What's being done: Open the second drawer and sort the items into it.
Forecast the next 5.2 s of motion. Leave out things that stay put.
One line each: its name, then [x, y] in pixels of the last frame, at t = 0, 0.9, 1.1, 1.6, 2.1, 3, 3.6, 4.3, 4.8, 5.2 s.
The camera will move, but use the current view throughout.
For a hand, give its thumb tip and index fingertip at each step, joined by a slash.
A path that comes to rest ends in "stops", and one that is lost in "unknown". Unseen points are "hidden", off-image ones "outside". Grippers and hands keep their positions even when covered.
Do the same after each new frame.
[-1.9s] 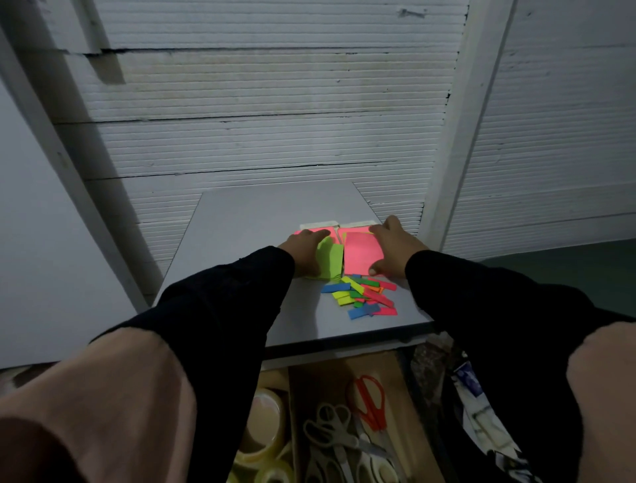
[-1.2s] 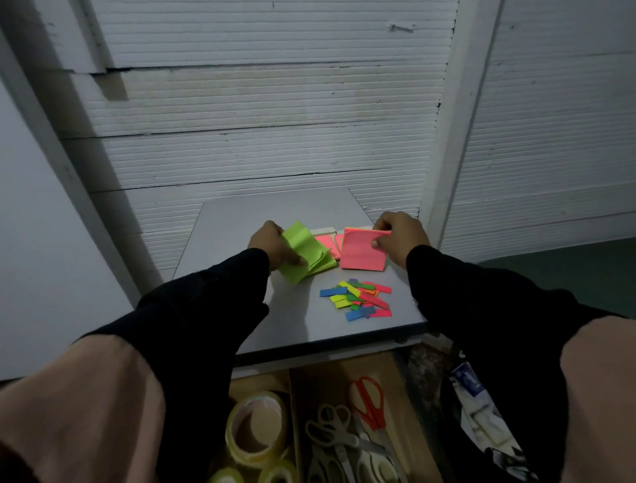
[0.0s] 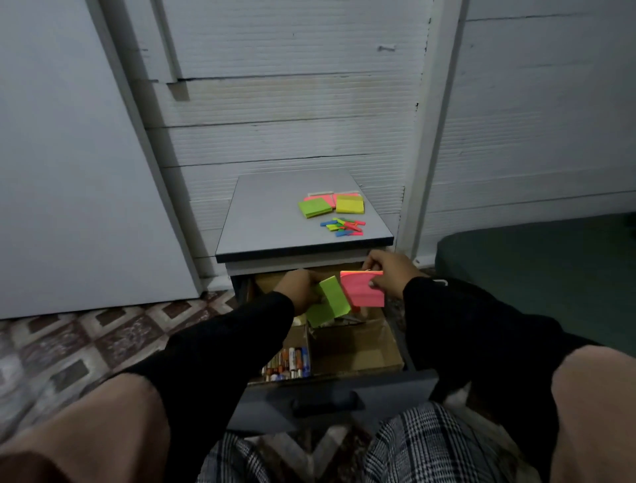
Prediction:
green sticky note pad: [329, 302] [341, 364] [344, 366] [340, 366] [339, 369] [331, 369] stops
pink sticky note pad: [362, 289] [370, 354] [371, 357] [369, 361] [367, 364] stops
green sticky note pad: [315, 207] [315, 207] [315, 207] [315, 207] [315, 207] [315, 207] [315, 207] [318, 210] [309, 208] [297, 205]
yellow sticky note pad: [350, 204] [350, 204] [350, 204] [350, 204] [350, 204] [350, 204] [350, 204] [349, 208] [353, 209] [357, 193]
left hand: [324, 299]/[325, 287] [329, 347]/[332, 347] [332, 356]/[333, 351] [329, 352]/[331, 353] [327, 366]/[329, 358] [323, 310]/[333, 307] [311, 220]/[312, 222] [311, 211]/[302, 199] [301, 207]/[296, 202] [289, 204]/[285, 199]
right hand: [372, 284]/[367, 271] [381, 337]/[371, 334] [385, 341]/[372, 340] [387, 341]/[371, 344] [379, 357]/[369, 358] [377, 304]/[360, 305] [360, 221]/[349, 224] [351, 210]/[355, 194] [357, 209]/[364, 200] [367, 191]/[369, 186]

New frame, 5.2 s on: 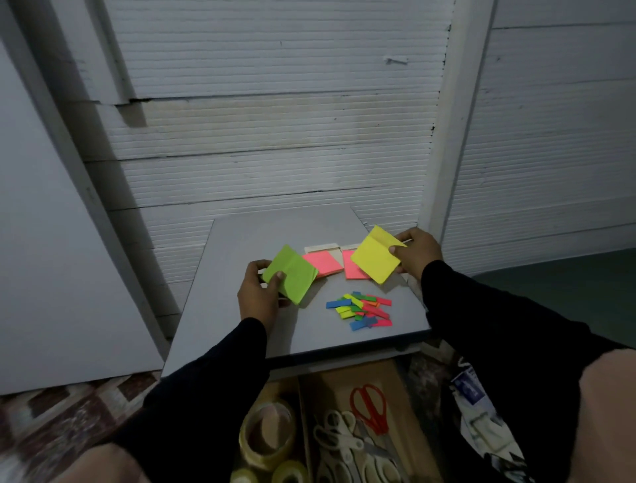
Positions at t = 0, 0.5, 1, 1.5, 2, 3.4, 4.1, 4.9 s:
green sticky note pad: [290, 274] [317, 358] outside outside outside outside outside outside
yellow sticky note pad: [379, 254] [394, 335] [430, 473] outside outside outside stops
left hand: [278, 272]/[272, 266] [298, 350]/[295, 341] outside/[329, 472] outside/[324, 467] outside outside outside [331, 323]/[327, 321]
right hand: [391, 249]/[395, 242] [408, 320]/[412, 312] [438, 440]/[437, 437] outside outside outside/[442, 479] outside/[437, 482] [409, 314]/[383, 304]

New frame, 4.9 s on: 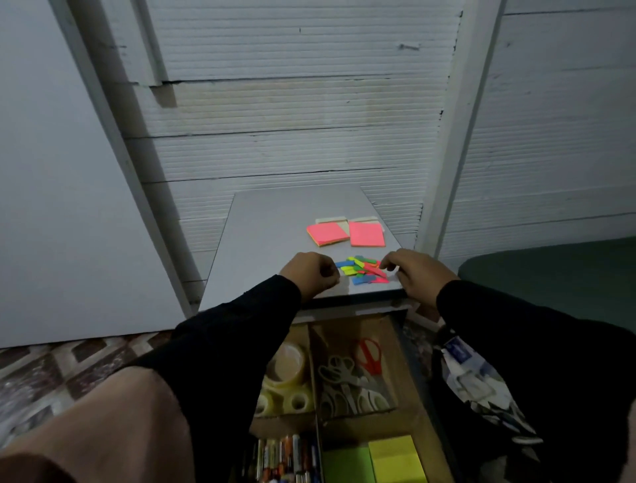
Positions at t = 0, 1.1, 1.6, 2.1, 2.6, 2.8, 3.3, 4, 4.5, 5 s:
coral pink sticky note pad: [327, 233] [328, 235] [314, 231] [330, 280] [344, 398] [343, 427] [331, 428] [344, 432] [359, 468] [357, 468]
coral pink sticky note pad: [367, 234] [365, 235] [371, 227] [381, 259] [395, 372] [398, 418] [410, 463] [399, 460] stops
left hand: [337, 274]/[333, 274] [328, 241]/[307, 225] [309, 229]/[299, 220] [317, 270]/[314, 259] [324, 375]/[331, 366] [321, 402]/[329, 388] [313, 398]/[318, 386] [328, 396]/[332, 384] [346, 420]/[355, 413] [337, 430]/[338, 431]
right hand: [400, 269]/[381, 262] [361, 249]/[367, 214] [375, 222]/[373, 212] [384, 247]/[375, 238] [397, 346]/[379, 335] [408, 387]/[385, 378] [416, 427]/[390, 421] [418, 435]/[388, 420] [441, 407]/[423, 402] [442, 407]/[422, 401]

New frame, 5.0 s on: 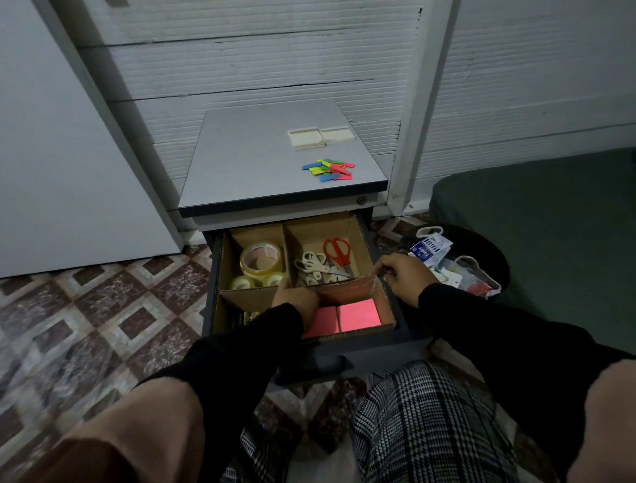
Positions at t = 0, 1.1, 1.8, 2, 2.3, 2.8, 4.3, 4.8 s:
long white notepad: [306, 137] [306, 137] [306, 137] [305, 149] [306, 153] [295, 141] [277, 292] [277, 301]
small white notepad: [337, 134] [337, 134] [337, 134] [333, 143] [337, 146] [344, 138] [358, 308] [356, 314]
left hand: [306, 298]/[308, 302] [297, 175]/[302, 169] [306, 144]/[303, 146] [293, 132]/[294, 127] [300, 146]/[283, 130] [292, 140]/[276, 125] [266, 299]/[257, 262] [265, 307]/[257, 268]
right hand: [390, 273]/[376, 272] [354, 158]/[341, 159] [338, 144]/[339, 142] [339, 133]/[338, 135] [336, 149]/[338, 121] [342, 138]/[348, 124] [362, 293]/[352, 289] [369, 291]/[350, 287]

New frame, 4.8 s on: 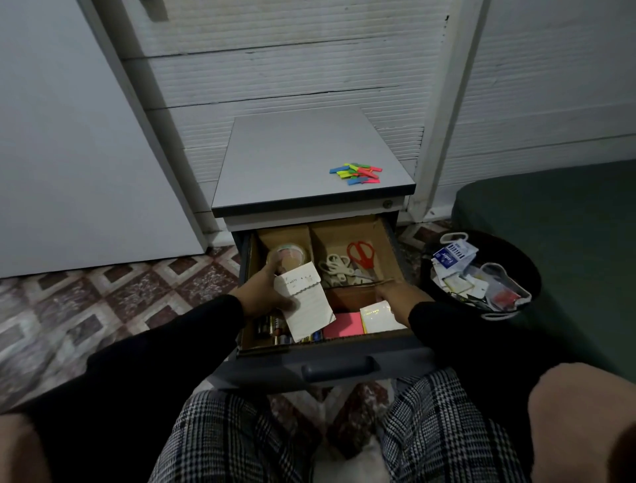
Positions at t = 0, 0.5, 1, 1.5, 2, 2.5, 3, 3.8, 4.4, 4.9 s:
long white notepad: [304, 301] [323, 292] [356, 301] [356, 319] [354, 323] stops
blue page marker strip: [339, 169] [339, 169] [339, 169] [339, 169] [339, 169] [339, 169] [339, 169] [314, 169] [309, 166] [308, 165]
left hand: [294, 306]/[285, 267] [315, 287]/[315, 260] [315, 287]/[313, 253] [286, 321]/[290, 282] [285, 323]/[297, 282] [306, 245]/[317, 226] [336, 176]/[335, 171] [313, 175]/[310, 173] [304, 172]/[305, 170] [304, 170]/[305, 168]
right hand: [396, 295]/[376, 290] [359, 265]/[351, 254] [369, 285]/[367, 281] [380, 313]/[380, 310] [380, 316]/[378, 312] [384, 245]/[377, 249] [373, 182]/[377, 166] [364, 167]/[361, 168] [375, 163]/[368, 162] [381, 165]/[368, 162]

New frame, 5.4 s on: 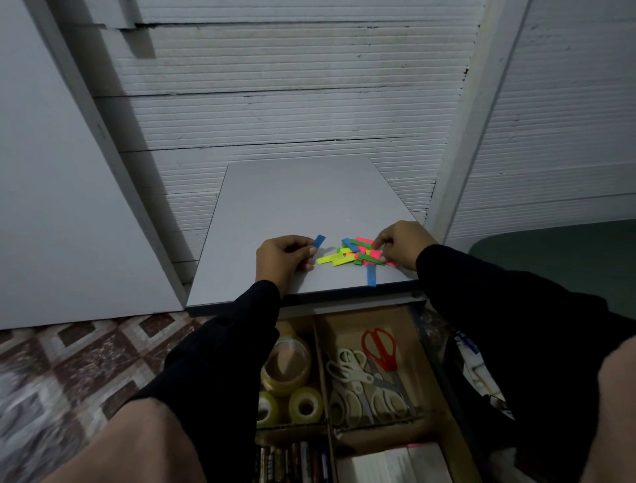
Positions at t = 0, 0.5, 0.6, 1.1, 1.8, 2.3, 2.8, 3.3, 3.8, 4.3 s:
blue page marker strip: [318, 242] [319, 243] [319, 241] [319, 241] [321, 243] [324, 249] [370, 258] hidden hidden hidden
blue page marker strip: [372, 275] [372, 275] [372, 275] [372, 275] [372, 275] [372, 275] [372, 275] [368, 264] [361, 269] [355, 273]
pink page marker strip: [365, 241] [370, 243] [369, 243] [374, 267] [377, 251] [399, 253] [408, 267] [408, 267] hidden hidden
green page marker strip: hidden hidden hidden hidden [373, 238] [392, 239] [402, 254] [410, 246] [403, 266] [409, 261]
left hand: [311, 250]/[313, 246] [313, 251]/[315, 246] [312, 250]/[314, 246] [313, 251]/[315, 247] [317, 252]/[317, 249] [322, 258]/[321, 256] [370, 264]/[365, 264] [371, 257]/[347, 251] [369, 253]/[359, 247] [357, 266]/[347, 267]
right hand: [382, 254]/[374, 246] [383, 247]/[378, 239] [382, 250]/[376, 239] [373, 266]/[367, 254] [378, 248]/[379, 245] [402, 248]/[398, 246] [416, 252]/[411, 250] [416, 250]/[414, 244] [410, 265]/[411, 257] [421, 258]/[415, 260]

